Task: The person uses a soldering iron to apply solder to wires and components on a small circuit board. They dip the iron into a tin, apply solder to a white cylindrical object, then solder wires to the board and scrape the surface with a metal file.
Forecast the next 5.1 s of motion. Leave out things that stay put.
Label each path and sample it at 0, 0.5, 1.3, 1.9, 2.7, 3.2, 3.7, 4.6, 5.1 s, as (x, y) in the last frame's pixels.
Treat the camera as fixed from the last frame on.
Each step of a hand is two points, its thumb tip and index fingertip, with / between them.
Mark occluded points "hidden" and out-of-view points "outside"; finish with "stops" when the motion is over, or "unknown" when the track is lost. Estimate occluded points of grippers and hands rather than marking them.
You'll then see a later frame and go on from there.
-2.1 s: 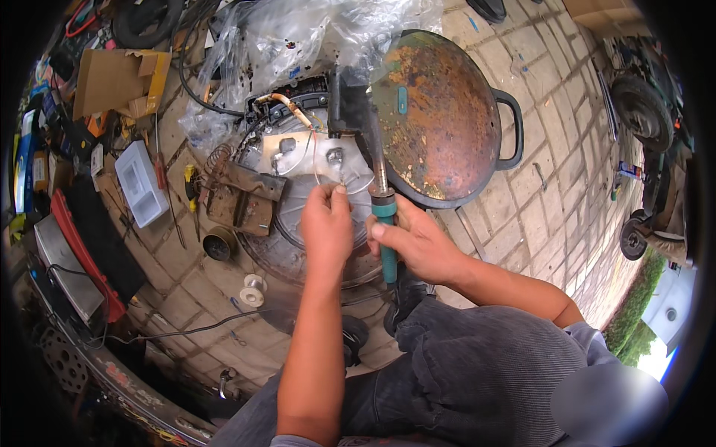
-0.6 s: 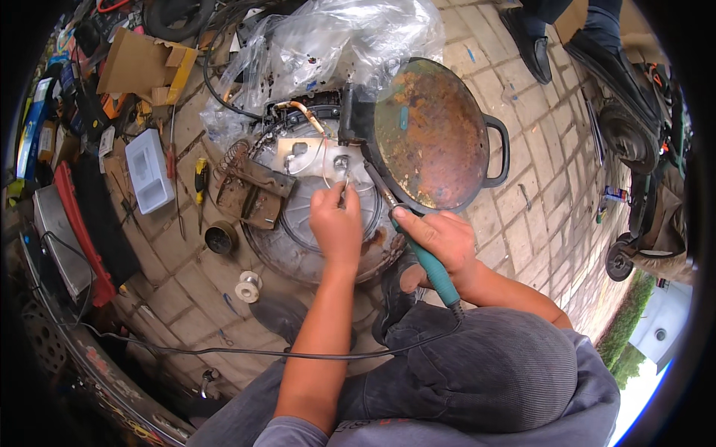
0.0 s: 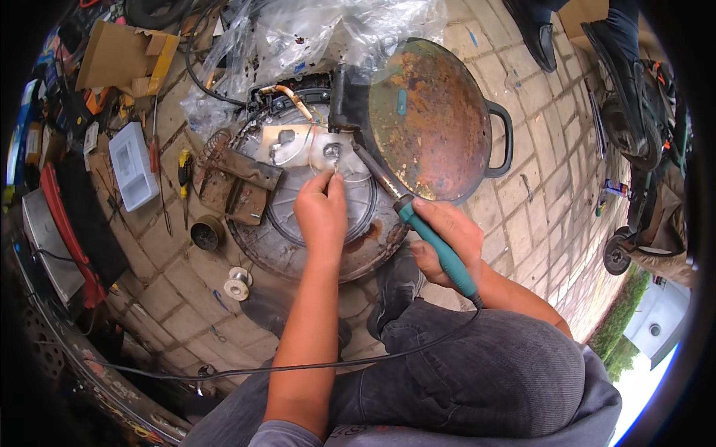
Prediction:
teal-handled soldering iron: (406, 207) (392, 204) stops
right hand: (406, 247)/(413, 203) (406, 232)/(405, 199) stops

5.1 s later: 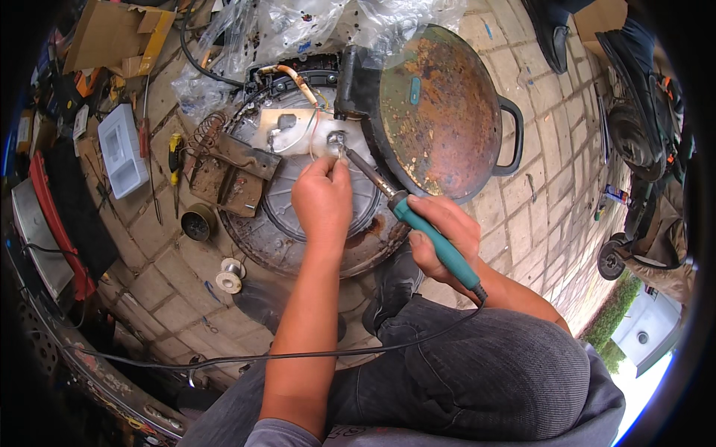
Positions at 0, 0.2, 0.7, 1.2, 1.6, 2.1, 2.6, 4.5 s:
teal-handled soldering iron: (399, 202) (401, 203) (416, 206) (435, 180) (450, 194) (445, 198) (444, 194) (437, 195)
right hand: (413, 231)/(414, 199) (414, 232)/(415, 199) (414, 251)/(431, 202) (400, 257)/(418, 213) (420, 239)/(414, 228) (419, 236)/(411, 231) (421, 235)/(411, 226) (412, 242)/(405, 227)

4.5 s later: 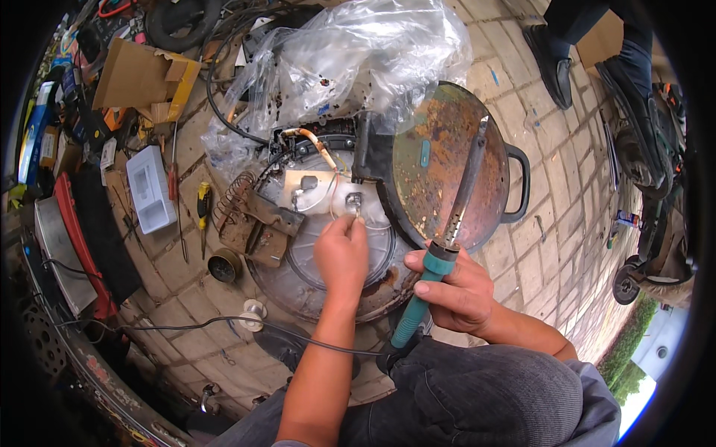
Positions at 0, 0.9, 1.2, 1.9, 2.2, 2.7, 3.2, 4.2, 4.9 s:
teal-handled soldering iron: (442, 254) (433, 253) (440, 261) (408, 267) (404, 264) (405, 263) (403, 263) (400, 263) (398, 260)
right hand: (420, 294)/(412, 284) (418, 291)/(408, 281) (405, 321)/(421, 293) (417, 298)/(411, 271) (413, 295)/(403, 269) (414, 294)/(402, 267) (413, 293)/(403, 265) (405, 296)/(400, 270) (406, 289)/(400, 263)

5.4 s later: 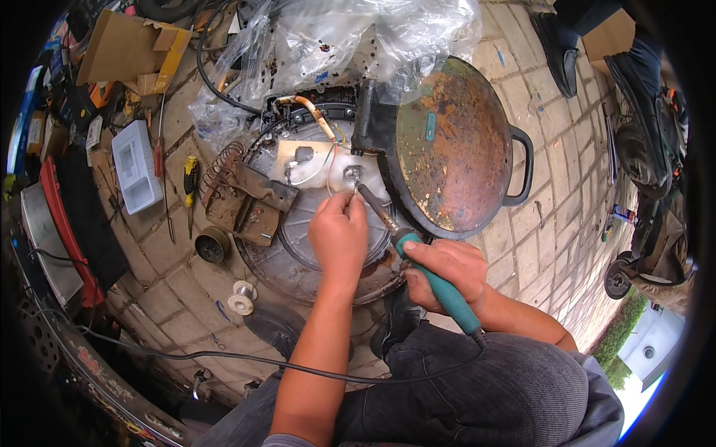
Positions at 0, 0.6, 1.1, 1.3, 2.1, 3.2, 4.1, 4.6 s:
teal-handled soldering iron: (404, 238) (406, 238) (408, 239) (414, 239) (432, 227) stops
right hand: (409, 272)/(408, 242) (411, 271)/(410, 241) (411, 271)/(412, 240) (415, 275)/(418, 246) (412, 292)/(431, 250) stops

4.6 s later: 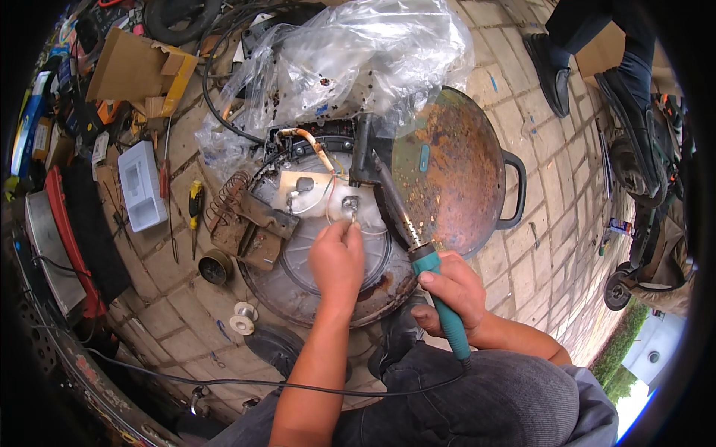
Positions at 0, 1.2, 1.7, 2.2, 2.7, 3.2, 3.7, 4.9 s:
teal-handled soldering iron: (423, 255) (421, 257) (420, 256) (420, 254) (423, 259) (425, 260) (426, 262) (402, 261)
right hand: (404, 313)/(420, 274) (402, 315)/(418, 276) (401, 314)/(417, 275) (403, 313)/(418, 273) (405, 316)/(422, 276) (407, 321)/(421, 279) (407, 323)/(423, 281) (408, 291)/(412, 272)

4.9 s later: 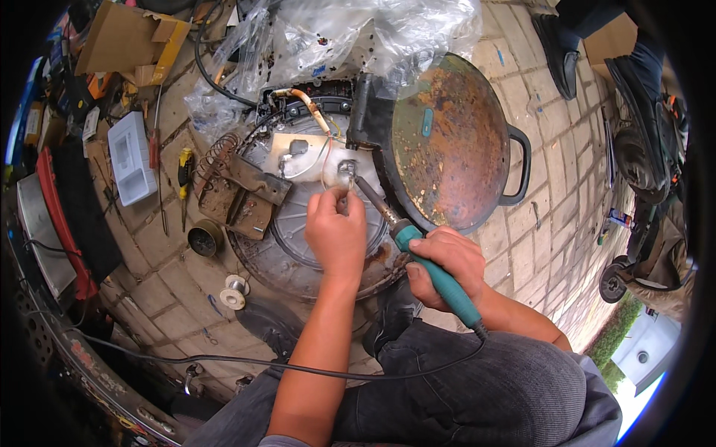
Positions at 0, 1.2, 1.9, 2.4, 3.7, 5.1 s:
teal-handled soldering iron: (402, 230) (401, 230) (414, 234) (418, 232) (431, 222) (419, 221)
right hand: (408, 263)/(413, 242) (405, 263)/(411, 243) (417, 269)/(426, 249) (425, 274)/(433, 247) (416, 283)/(435, 246) (409, 284)/(428, 247)

